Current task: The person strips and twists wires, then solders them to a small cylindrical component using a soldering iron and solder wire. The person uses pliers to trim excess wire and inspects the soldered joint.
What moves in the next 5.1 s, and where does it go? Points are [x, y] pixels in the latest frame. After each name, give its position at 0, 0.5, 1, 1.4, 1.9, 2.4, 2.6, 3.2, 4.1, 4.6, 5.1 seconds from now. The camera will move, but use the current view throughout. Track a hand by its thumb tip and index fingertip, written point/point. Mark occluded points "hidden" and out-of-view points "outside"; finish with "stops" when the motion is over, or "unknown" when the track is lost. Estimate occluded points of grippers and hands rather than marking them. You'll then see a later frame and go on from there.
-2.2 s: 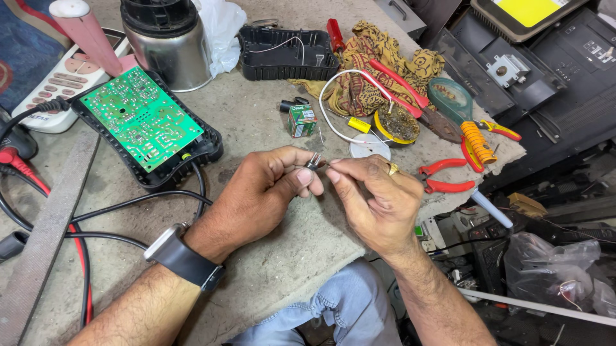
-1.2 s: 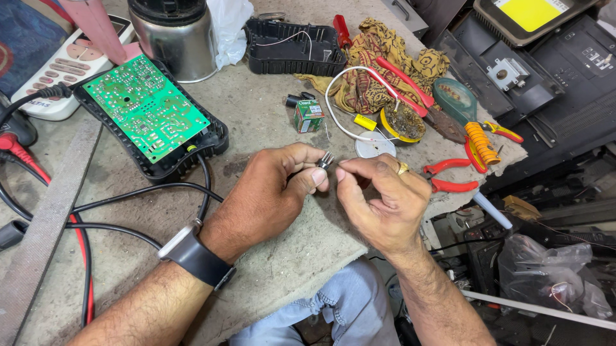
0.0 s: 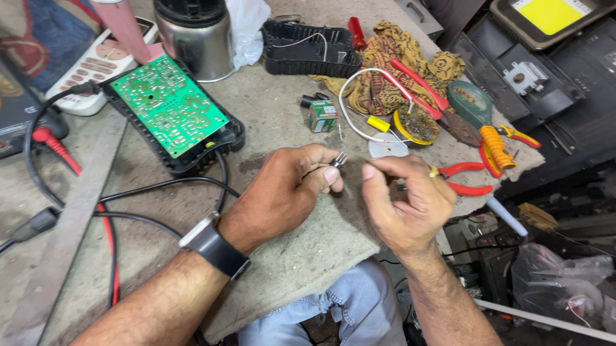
small metal-pronged connector on black cable: [339, 161] [327, 122] [311, 140] [309, 147] [311, 150] [314, 148] [317, 146] [317, 145] [321, 134] stops
left hand: [321, 172]/[333, 166] [325, 134]/[335, 114] [302, 155]/[310, 137] [303, 161]/[309, 148] [304, 165]/[309, 153] [308, 161]/[314, 148] [313, 158]/[319, 146] [309, 158]/[315, 146] [314, 148]/[320, 136] [315, 147]/[317, 131] [316, 149]/[318, 130]
right hand: [361, 166]/[370, 158] [353, 137]/[352, 127] [398, 128]/[402, 115] [416, 98]/[415, 86] [408, 94]/[409, 84] [410, 92]/[411, 83] [410, 94]/[409, 86] [414, 93]/[413, 84] [359, 145]/[360, 133] [343, 148]/[354, 133] [349, 151]/[361, 135]

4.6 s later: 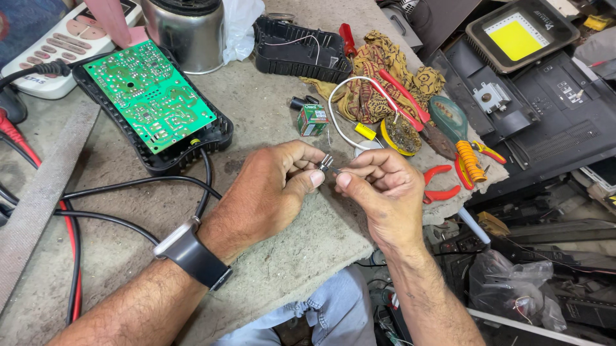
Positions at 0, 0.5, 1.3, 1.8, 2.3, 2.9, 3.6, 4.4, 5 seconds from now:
small metal-pronged connector on black cable: [325, 162] [325, 163] [328, 166] [329, 166] [329, 170] [328, 169] [310, 153] stops
soldering iron with grey-blue handle: [463, 213] [463, 213] [463, 213] [463, 213] [463, 213] [463, 213] [463, 213] [560, 256] [421, 185]
short thin piece of wire: [336, 172] [342, 174] [341, 176] [342, 174] [340, 177] [356, 172] hidden hidden hidden
left hand: [319, 176]/[321, 159] [320, 178]/[321, 158] [321, 179]/[322, 160] [321, 180]/[323, 162] [322, 183]/[324, 163] [320, 181]/[324, 163] [305, 166]/[310, 151] stops
right hand: [343, 177]/[355, 163] [348, 180]/[360, 165] [348, 181]/[365, 171] [348, 183]/[365, 173] [347, 186]/[363, 177] [358, 182]/[364, 164] [497, 244]/[464, 242] [574, 278]/[562, 271] [435, 186]/[439, 186]

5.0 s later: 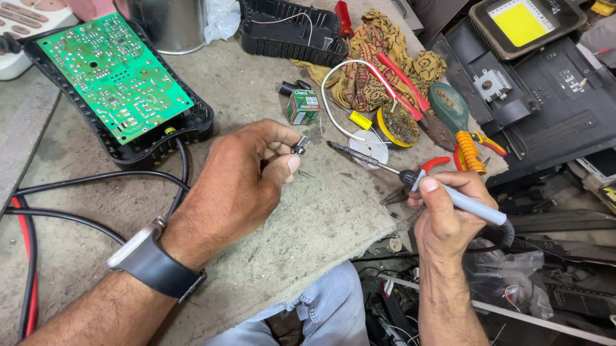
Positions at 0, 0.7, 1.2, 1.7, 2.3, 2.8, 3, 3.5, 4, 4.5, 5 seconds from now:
small metal-pronged connector on black cable: [300, 145] [302, 146] [302, 146] [301, 147] [301, 142] [301, 143] [302, 144] [302, 144] [301, 144] [308, 150] [310, 161]
soldering iron with grey-blue handle: [416, 181] [414, 178] [415, 178] [473, 182] [425, 156] [419, 165] [418, 165] [418, 162] [415, 160] [462, 188] [437, 263]
left hand: [295, 162]/[293, 144] [296, 162]/[296, 143] [296, 161]/[296, 141] [294, 163]/[296, 142] [294, 158]/[296, 139] [292, 159]/[295, 142] [292, 160]/[295, 143] [293, 160]/[296, 142] [292, 160]/[294, 141] [296, 163]/[304, 145] [298, 172]/[310, 153]
right hand: [431, 181]/[435, 181] [428, 178]/[432, 180] [430, 179]/[433, 181] [507, 181]/[480, 192] [444, 154]/[445, 157] [439, 162]/[439, 165] [438, 161]/[438, 164] [437, 159]/[438, 163] [435, 157]/[435, 161] [485, 198]/[481, 188] [424, 282]/[457, 272]

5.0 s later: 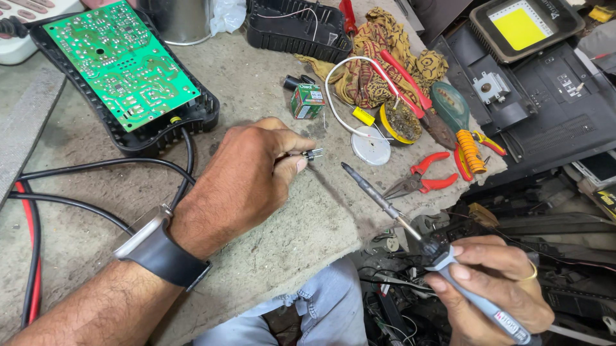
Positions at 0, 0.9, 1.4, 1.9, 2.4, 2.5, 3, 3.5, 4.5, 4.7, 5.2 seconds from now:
soldering iron with grey-blue handle: [438, 257] [398, 246] [396, 246] [395, 250] [396, 248] [395, 248] [395, 248] [421, 259] [395, 251] [395, 251] [402, 258]
right hand: [424, 276]/[457, 266] [386, 262]/[410, 256] [386, 261]/[407, 258] [385, 268]/[409, 261] [386, 267]/[411, 258] [384, 266]/[409, 255] [381, 264]/[408, 257] [405, 272]/[435, 268] [381, 265]/[404, 263] [382, 269]/[402, 267] [391, 271]/[410, 272]

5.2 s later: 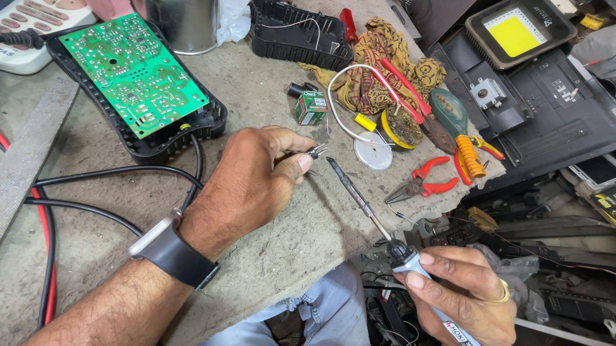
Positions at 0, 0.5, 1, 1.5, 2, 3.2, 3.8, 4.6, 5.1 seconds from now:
soldering iron with grey-blue handle: [405, 259] [390, 260] [392, 259] [385, 255] [397, 266] [428, 280] [412, 273] [422, 277] [423, 279]
right hand: [395, 273]/[414, 273] [392, 274]/[407, 272] [391, 275]/[407, 271] [387, 269]/[404, 267] [388, 270]/[408, 265] [400, 284]/[410, 282] [394, 281]/[401, 277] stops

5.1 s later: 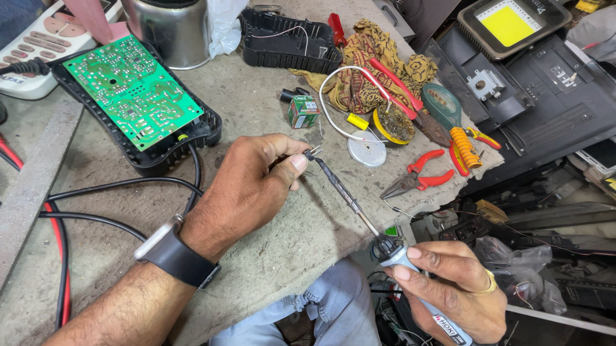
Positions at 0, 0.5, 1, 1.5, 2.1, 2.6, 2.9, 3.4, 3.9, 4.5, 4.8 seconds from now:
small metal-pronged connector on black cable: [311, 153] [306, 152] [279, 156] [312, 155] [312, 191] [321, 181] [318, 187] [315, 189] [313, 181] [295, 162] [302, 162]
soldering iron with grey-blue handle: [394, 255] [540, 271] [522, 243] [461, 203] stops
left hand: [301, 162]/[310, 154] [299, 163]/[305, 159] [270, 168]/[275, 154] [295, 168]/[305, 138] [299, 187]/[303, 151] [313, 196]/[302, 185] [309, 194]/[299, 186] [307, 191]/[299, 182] [300, 192]/[299, 174] [285, 181]/[302, 155] [285, 150]/[307, 156]
right hand: [389, 273]/[399, 270] [522, 285]/[547, 289] [532, 245]/[528, 252] [448, 224]/[445, 227] [313, 200]/[312, 177] [319, 194]/[323, 173] [319, 198]/[323, 179] [322, 192]/[317, 181] [413, 86]/[407, 93] [492, 119]/[494, 114] [469, 150]/[473, 134]

